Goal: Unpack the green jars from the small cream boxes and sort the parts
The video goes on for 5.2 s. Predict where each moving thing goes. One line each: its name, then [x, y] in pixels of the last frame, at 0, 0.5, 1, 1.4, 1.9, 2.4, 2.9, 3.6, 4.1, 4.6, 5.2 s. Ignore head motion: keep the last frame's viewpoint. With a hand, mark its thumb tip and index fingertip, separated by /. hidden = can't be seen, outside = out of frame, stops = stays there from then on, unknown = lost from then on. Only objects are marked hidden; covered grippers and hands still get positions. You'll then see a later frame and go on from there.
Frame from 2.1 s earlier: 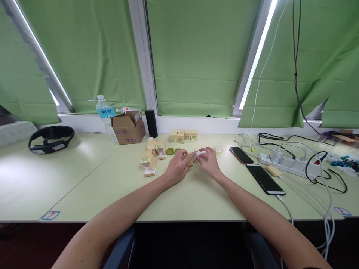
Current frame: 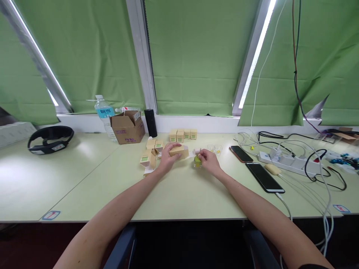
small cream box with green label: [179, 152] [184, 149] [196, 149] [195, 148] [193, 150] [194, 151] [191, 153] [185, 149] [176, 158] [160, 162] [156, 160]
left hand: [180, 154]/[180, 147] [177, 143]/[179, 144] [183, 148]/[185, 145] [191, 156]/[187, 145] [190, 161]/[187, 149] [190, 156]/[190, 149] [196, 166]/[191, 150] [187, 152]/[182, 150] [162, 149]/[160, 141] [157, 150]/[157, 146] [162, 148]/[165, 140]
right hand: [199, 156]/[199, 158] [195, 158]/[194, 154] [200, 149]/[199, 147] [199, 149]/[200, 145] [197, 150]/[200, 145] [199, 148]/[201, 144] [195, 151]/[198, 148] [193, 156]/[198, 148] [185, 165]/[186, 161] [165, 171]/[163, 165] [179, 168]/[174, 165]

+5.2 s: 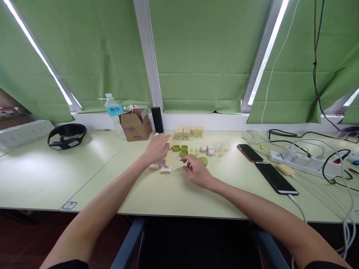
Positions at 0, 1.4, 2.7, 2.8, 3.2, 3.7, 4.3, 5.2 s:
green jar: [204, 161] [194, 161] [193, 160] [193, 160] [192, 160] [192, 163] [195, 159] [194, 159]
clear plastic jar cover: hidden [196, 167] [229, 151] [229, 151] [230, 154] stops
left hand: [169, 145]/[172, 138] [193, 155]/[191, 158] [193, 155]/[189, 158] [192, 155]/[189, 158] [192, 157]/[189, 157] [194, 161]/[192, 161] [199, 158]/[203, 155] [197, 158]/[200, 156]
right hand: [186, 166]/[181, 162] [196, 170]/[196, 155] [234, 154]/[229, 147] [234, 152]/[229, 145] [203, 160]/[200, 154] [197, 167]/[191, 161] [201, 161]/[194, 154] [198, 163]/[193, 154]

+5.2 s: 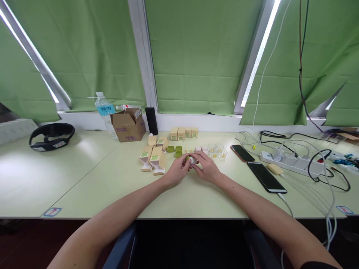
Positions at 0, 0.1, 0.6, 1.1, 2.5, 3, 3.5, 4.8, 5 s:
small white inner pot: [192, 160] [192, 160] [192, 159] [192, 156] [198, 153] stops
left hand: [191, 159]/[194, 157] [191, 159]/[194, 157] [187, 158]/[192, 158] [192, 161]/[193, 158] [187, 161]/[187, 152] [189, 165]/[189, 153] [189, 157]/[187, 157] stops
right hand: [192, 164]/[188, 155] [192, 164]/[187, 155] [192, 161]/[188, 156] [193, 159]/[191, 155] [199, 157]/[196, 152] [189, 163]/[187, 154] stops

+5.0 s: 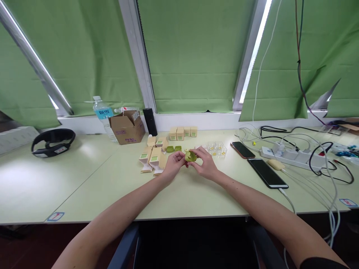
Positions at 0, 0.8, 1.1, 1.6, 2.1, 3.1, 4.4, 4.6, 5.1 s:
green jar: [191, 156] [189, 157] [189, 160] [189, 161] [188, 167] [171, 152] hidden hidden hidden
left hand: [190, 158]/[186, 158] [190, 163]/[190, 154] [191, 165]/[192, 156] [191, 166]/[190, 157] [189, 172]/[189, 164] [166, 153]/[168, 157] [183, 157]/[184, 159] [179, 145]/[181, 140] [185, 140]/[183, 134]
right hand: [188, 162]/[188, 152] [193, 160]/[190, 158] [194, 159]/[190, 163] [193, 159]/[190, 163] [193, 153]/[192, 155] [193, 163]/[191, 163] [189, 166]/[190, 167] stops

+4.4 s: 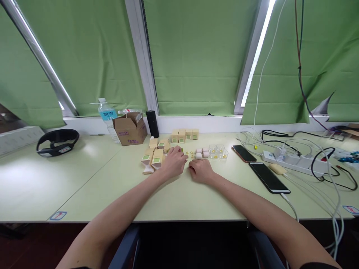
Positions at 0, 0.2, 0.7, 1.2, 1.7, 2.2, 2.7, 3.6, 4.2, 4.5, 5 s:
small cream box with green label: [182, 137] [182, 137] [183, 134] [184, 135] [188, 132] [192, 165] [189, 167] [187, 159] stops
left hand: [184, 159]/[185, 161] [181, 147]/[183, 143] [186, 143]/[185, 136] [188, 143]/[189, 138] [190, 134]/[189, 131] [188, 167]/[188, 151] [187, 175]/[188, 154] [185, 165]/[187, 154] [183, 167]/[192, 158] [184, 166]/[191, 157] [185, 163]/[186, 156]
right hand: [190, 169]/[191, 170] [189, 169]/[191, 170] [188, 169]/[190, 170] [188, 169]/[190, 171] [189, 167]/[190, 168] [207, 146]/[204, 146] [198, 160]/[191, 156] [194, 158]/[193, 151] [192, 166]/[188, 150] [194, 165]/[191, 149] [200, 149]/[205, 142]

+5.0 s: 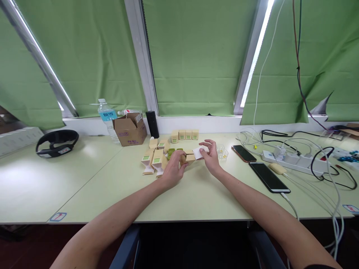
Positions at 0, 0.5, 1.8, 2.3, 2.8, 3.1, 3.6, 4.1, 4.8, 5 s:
small cream box with green label: [188, 158] [188, 157] [174, 145] [177, 149] [180, 147] [180, 147] [183, 149] [189, 153] stops
green jar: hidden hidden [196, 155] [192, 164] [193, 168] stops
left hand: [186, 163]/[186, 156] [185, 163]/[188, 149] [173, 153]/[172, 140] [179, 152]/[174, 141] [176, 149]/[176, 141] [176, 149]/[177, 143] [177, 150]/[179, 144] [180, 153]/[182, 146] [188, 161]/[184, 147] [188, 162]/[184, 147]
right hand: [200, 149]/[205, 142] [199, 157]/[191, 155] [199, 147]/[201, 151] [195, 160]/[194, 161] [196, 162]/[194, 164] [195, 162]/[193, 164] [193, 160]/[191, 158] [193, 153]/[190, 154] [194, 151]/[193, 150] [193, 152]/[193, 151]

